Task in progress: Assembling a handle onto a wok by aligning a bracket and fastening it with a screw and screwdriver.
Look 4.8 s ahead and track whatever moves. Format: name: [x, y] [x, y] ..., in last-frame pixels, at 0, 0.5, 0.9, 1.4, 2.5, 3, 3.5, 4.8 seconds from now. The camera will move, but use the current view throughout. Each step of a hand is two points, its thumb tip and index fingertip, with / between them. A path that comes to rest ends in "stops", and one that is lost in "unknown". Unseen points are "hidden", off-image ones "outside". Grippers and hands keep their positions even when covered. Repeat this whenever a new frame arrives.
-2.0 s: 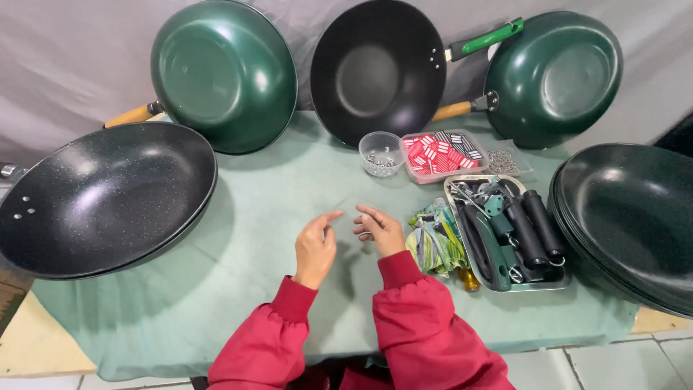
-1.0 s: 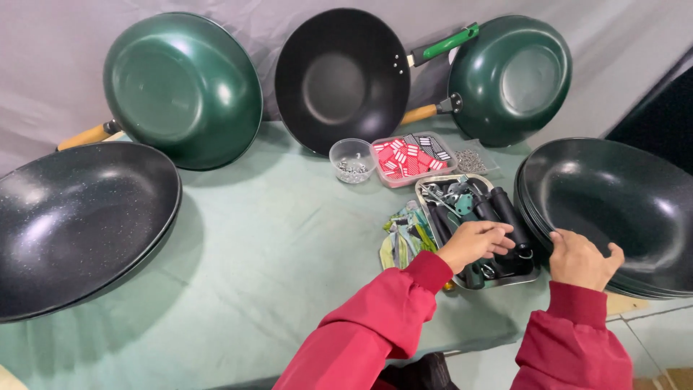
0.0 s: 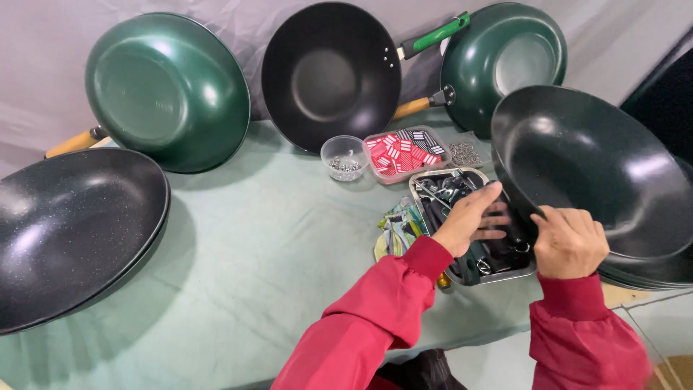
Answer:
green wok without handle: [590, 173] [454, 168] [371, 203] [346, 254] [324, 215] [301, 163] [287, 168] [280, 200]
left hand: [498, 185]/[501, 189] [407, 218]/[391, 194] [326, 264]/[330, 243] [282, 310]/[293, 307] [225, 267]/[239, 252] [222, 232]/[242, 216] [209, 228]/[238, 220] [221, 254]/[247, 232]
right hand: [544, 210]/[541, 213] [431, 236]/[424, 236] [383, 286]/[401, 266] [462, 263]/[436, 231] [439, 127]/[422, 135] [403, 117]/[401, 137] [381, 145]/[372, 146] [369, 177]/[353, 178]

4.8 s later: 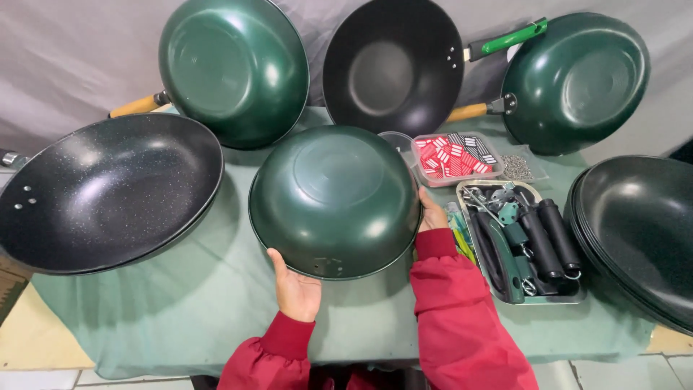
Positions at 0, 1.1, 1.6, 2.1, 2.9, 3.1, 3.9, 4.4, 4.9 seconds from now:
metal handle bracket: hidden hidden hidden [511, 192] [500, 171] [433, 198] [453, 213] [440, 224] [430, 231]
clear plastic cup of screws: [398, 147] [398, 147] [398, 147] [398, 147] [398, 147] [398, 147] [398, 147] [398, 147] [439, 196]
left hand: [269, 249]/[294, 228] [315, 263]/[314, 248] [343, 247]/[344, 233] [342, 248]/[344, 235] [336, 251]/[340, 270] [319, 251]/[337, 237] [305, 254]/[319, 244] [296, 250]/[314, 242] [308, 243]/[324, 235]
right hand: [421, 186]/[403, 185] [416, 177]/[407, 172] [419, 181]/[414, 177] [503, 186]/[509, 186] [520, 168]/[526, 162] [454, 185]/[454, 171] [460, 184]/[451, 186] [404, 172]/[404, 153] [433, 218]/[431, 213]

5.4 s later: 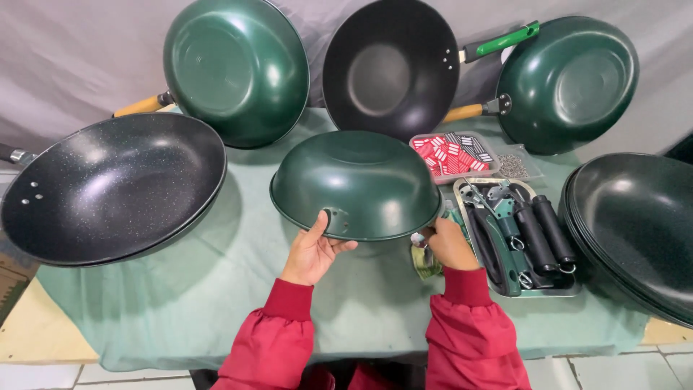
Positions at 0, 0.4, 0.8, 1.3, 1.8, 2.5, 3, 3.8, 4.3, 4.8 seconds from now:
metal handle bracket: [420, 237] [436, 270] [365, 238] [393, 232] [365, 249] [359, 248] [359, 251] [352, 240] [353, 228] [355, 235]
left hand: [321, 214]/[337, 213] [321, 220]/[339, 220] [327, 227]/[342, 232] [361, 241]/[371, 240] [356, 231]/[365, 244] [363, 225]/[361, 235] [361, 233]/[360, 247] [342, 232]/[348, 240] [343, 220]/[349, 233] [346, 226]/[350, 241]
right hand: [424, 231]/[421, 229] [434, 246]/[422, 237] [378, 219]/[374, 205] [404, 219]/[404, 203] [376, 227]/[375, 212] [379, 231]/[374, 217] [373, 240]/[368, 223] [451, 219]/[448, 211] [410, 214]/[413, 213] [396, 248]/[396, 249]

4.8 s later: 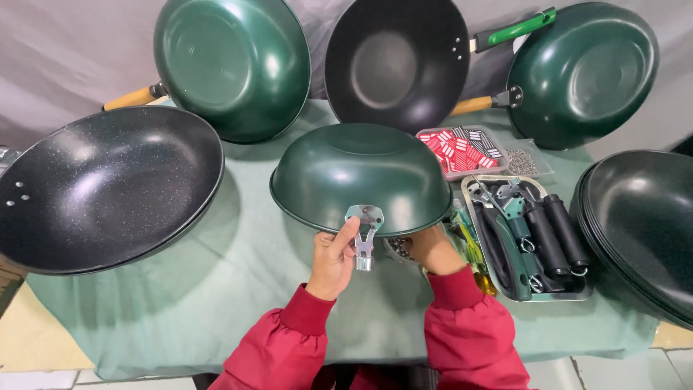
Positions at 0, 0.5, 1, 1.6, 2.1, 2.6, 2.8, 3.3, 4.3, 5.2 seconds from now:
clear plastic cup of screws: [403, 245] [393, 262] stops
left hand: [355, 224]/[359, 241] [356, 230]/[358, 246] [360, 227]/[362, 242] [361, 226]/[361, 256] [359, 223]/[358, 251] [359, 229]/[363, 244] [358, 229]/[359, 254] [356, 232]/[355, 262] [362, 231]/[366, 245] [357, 232]/[358, 248]
right hand: [403, 244]/[402, 245] [394, 247]/[399, 249] [399, 254]/[405, 261] [398, 243]/[402, 244] [370, 219]/[377, 205] [371, 221]/[378, 201] [367, 223]/[374, 203] [371, 211]/[374, 191] [422, 224]/[399, 224] [406, 255]/[410, 254]

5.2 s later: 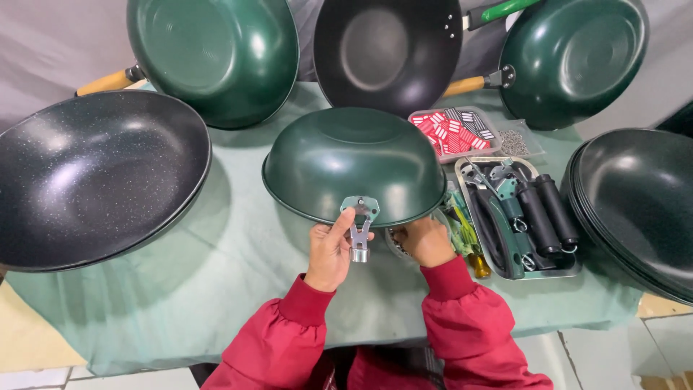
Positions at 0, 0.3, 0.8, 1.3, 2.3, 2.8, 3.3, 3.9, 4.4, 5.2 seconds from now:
small metal nut: hidden hidden [419, 219] [363, 205] stops
left hand: [351, 215]/[352, 231] [352, 213]/[355, 229] [358, 211]/[364, 220] stops
right hand: [399, 237]/[404, 236] [405, 234]/[404, 234] [423, 225]/[416, 213] [372, 201]/[364, 199] [367, 205]/[369, 201] [368, 205]/[375, 203] [370, 202]/[370, 206] [367, 203]/[370, 206] [372, 200]/[372, 205] [363, 203]/[370, 205]

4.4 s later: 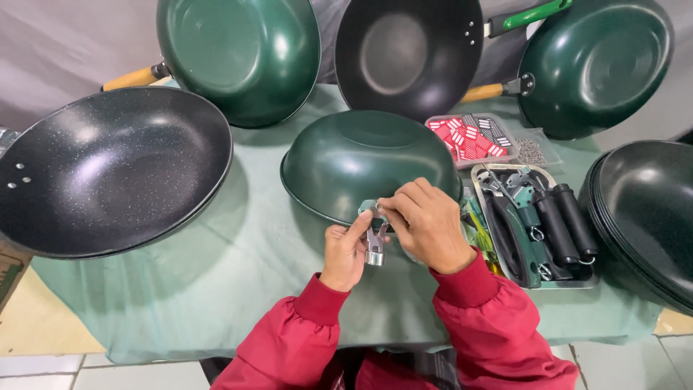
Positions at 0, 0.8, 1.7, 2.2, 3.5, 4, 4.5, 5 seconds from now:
left hand: [370, 214]/[377, 220] [370, 217]/[378, 222] [369, 217]/[377, 223] [371, 213]/[380, 220] [369, 215]/[373, 233] [365, 217]/[369, 231] [362, 209]/[365, 227] [377, 212]/[376, 235]
right hand: [385, 201]/[386, 207] [377, 204]/[383, 206] [417, 208]/[393, 220] [420, 204]/[384, 198] [421, 228]/[418, 228] [425, 231]/[419, 234] [404, 232]/[400, 228] [393, 217]/[391, 215]

